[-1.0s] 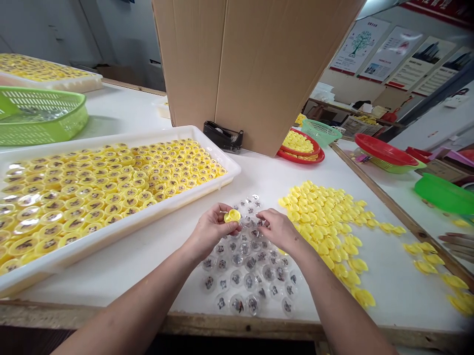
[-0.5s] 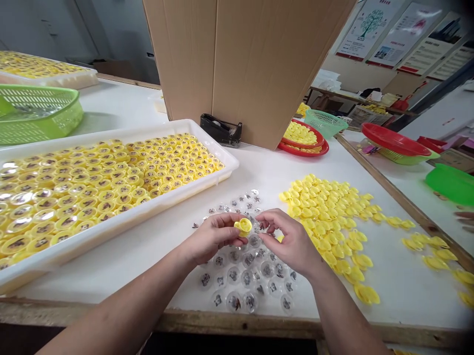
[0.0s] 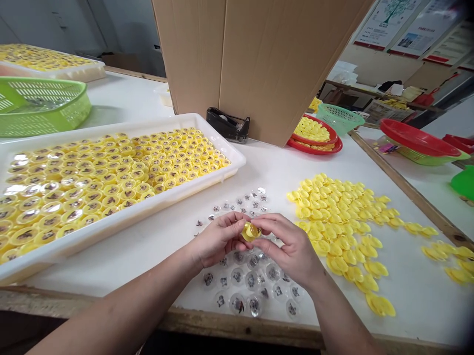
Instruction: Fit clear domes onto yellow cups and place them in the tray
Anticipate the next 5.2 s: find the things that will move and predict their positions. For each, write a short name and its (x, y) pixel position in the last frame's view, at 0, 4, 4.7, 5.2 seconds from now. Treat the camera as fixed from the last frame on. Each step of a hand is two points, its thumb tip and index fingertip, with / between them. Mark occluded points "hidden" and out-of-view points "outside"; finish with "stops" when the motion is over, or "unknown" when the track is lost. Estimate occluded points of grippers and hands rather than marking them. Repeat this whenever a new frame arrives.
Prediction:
yellow plastic cup: (250, 232) (129, 150) hidden hidden
left hand: (248, 222)/(251, 222) (129, 154)/(131, 151) (231, 219)/(233, 210) (238, 224)/(240, 218)
right hand: (257, 237)/(250, 225) (264, 232)/(265, 219) (316, 232)/(303, 224) (291, 224)/(300, 226)

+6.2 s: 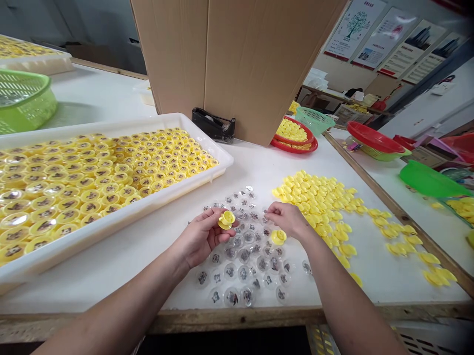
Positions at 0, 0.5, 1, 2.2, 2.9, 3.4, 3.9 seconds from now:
yellow plastic cup: (227, 219) (232, 225) (234, 228) (236, 234) (237, 230) (239, 233) (236, 231)
clear dome with picture: (266, 215) (257, 221) (243, 231) (240, 232) (240, 229) (243, 233) (239, 232)
left hand: (223, 212)/(228, 212) (228, 216)/(234, 217) (230, 216)/(239, 221) (234, 221)/(238, 229) (234, 222)/(242, 215) (237, 225)/(243, 223) (237, 228)/(242, 221)
right hand: (266, 215)/(270, 219) (240, 224)/(232, 219) (243, 234)/(238, 224) (242, 240)/(232, 223) (244, 236)/(237, 225) (245, 238)/(236, 228) (242, 237)/(235, 231)

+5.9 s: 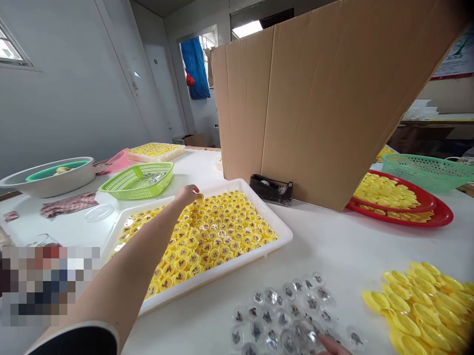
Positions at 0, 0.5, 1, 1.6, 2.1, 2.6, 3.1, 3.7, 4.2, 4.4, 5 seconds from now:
yellow plastic cup: hidden hidden (383, 307) (358, 299) (290, 312) (291, 312) (293, 317) (302, 345) (308, 345) (313, 353) (314, 354)
clear dome with picture: hidden hidden hidden hidden hidden (321, 278) (317, 300) (308, 344) (312, 344) (318, 350) (320, 354)

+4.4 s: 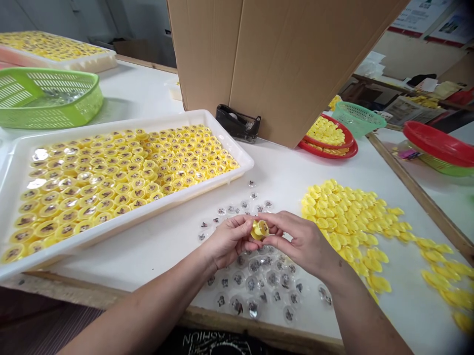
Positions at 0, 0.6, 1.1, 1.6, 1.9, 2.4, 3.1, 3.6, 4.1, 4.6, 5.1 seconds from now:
yellow plastic cup: (259, 230) (260, 230) (259, 230) (253, 224) (254, 222) (251, 220) (141, 133) (141, 129) hidden hidden hidden
clear dome with picture: (263, 228) (264, 229) (264, 230) (254, 228) (254, 226) (249, 224) hidden hidden hidden hidden hidden
yellow plastic cup: (295, 253) (295, 253) (295, 253) (295, 253) (295, 253) (295, 253) (295, 253) (295, 253) (295, 253) (299, 247) (284, 252)
clear dome with picture: (251, 182) (251, 182) (251, 182) (251, 182) (251, 182) (251, 182) (251, 182) (252, 182) (292, 187) (354, 258) (302, 256)
left hand: (257, 222)/(262, 224) (256, 223)/(262, 224) (258, 227)/(263, 221) (261, 226)/(258, 223) (261, 228)/(256, 222) (252, 217)/(247, 213) (148, 136)/(144, 131) (148, 131)/(145, 127) (283, 241)/(285, 232) (299, 254)/(301, 246) (293, 268)/(290, 251)
right hand: (268, 235)/(256, 218) (266, 236)/(254, 220) (262, 236)/(256, 222) (259, 232)/(257, 220) (258, 228)/(257, 222) (259, 220)/(256, 215) (276, 211)/(277, 206) (251, 184)/(251, 181) (284, 188)/(285, 183) (346, 265)/(341, 244) (302, 267)/(300, 248)

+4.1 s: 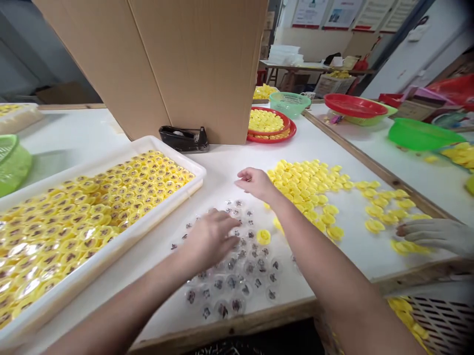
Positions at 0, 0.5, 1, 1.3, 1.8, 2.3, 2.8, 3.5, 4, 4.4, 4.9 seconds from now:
yellow plastic cup: (264, 237) (264, 231) (239, 242) (228, 239) (222, 238) (226, 243) (226, 241) (227, 240) (229, 241) (228, 242) (228, 237)
clear dome with picture: (241, 180) (287, 222) (247, 238) (232, 237) (227, 237) (232, 243) stops
left hand: (237, 232)/(238, 223) (263, 237)/(264, 229) (246, 252)/(244, 238) (236, 247)/(235, 235) (230, 247)/(228, 231) (230, 252)/(229, 235) (230, 248)/(232, 233) (232, 241)/(239, 230) (227, 244)/(238, 232) (226, 245)/(239, 240) (236, 245)/(234, 233)
right hand: (235, 184)/(236, 179) (283, 231)/(279, 215) (251, 248)/(246, 233) (239, 245)/(229, 233) (233, 245)/(222, 232) (234, 251)/(225, 241) (237, 245)/(225, 238) (239, 243)/(227, 235) (237, 246)/(227, 235) (237, 244)/(226, 239) (238, 246)/(236, 228)

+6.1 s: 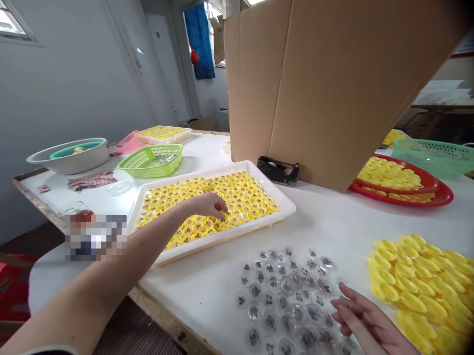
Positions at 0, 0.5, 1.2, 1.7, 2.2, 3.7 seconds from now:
yellow plastic cup: (223, 213) (220, 223) hidden hidden hidden hidden
yellow plastic cup: hidden hidden (398, 334) (326, 317) (306, 280) (318, 297)
clear dome with picture: hidden hidden hidden hidden (343, 288) (325, 298)
left hand: (221, 218)/(225, 213) (217, 230)/(224, 230) (275, 265)/(280, 255) (324, 295)/(334, 314) (304, 277)/(306, 268) (318, 295)/(319, 288)
right hand: (340, 309)/(340, 289) (410, 340)/(410, 323) (405, 339)/(402, 332) (338, 332)/(336, 316) (345, 299)/(344, 303) (325, 309)/(324, 292)

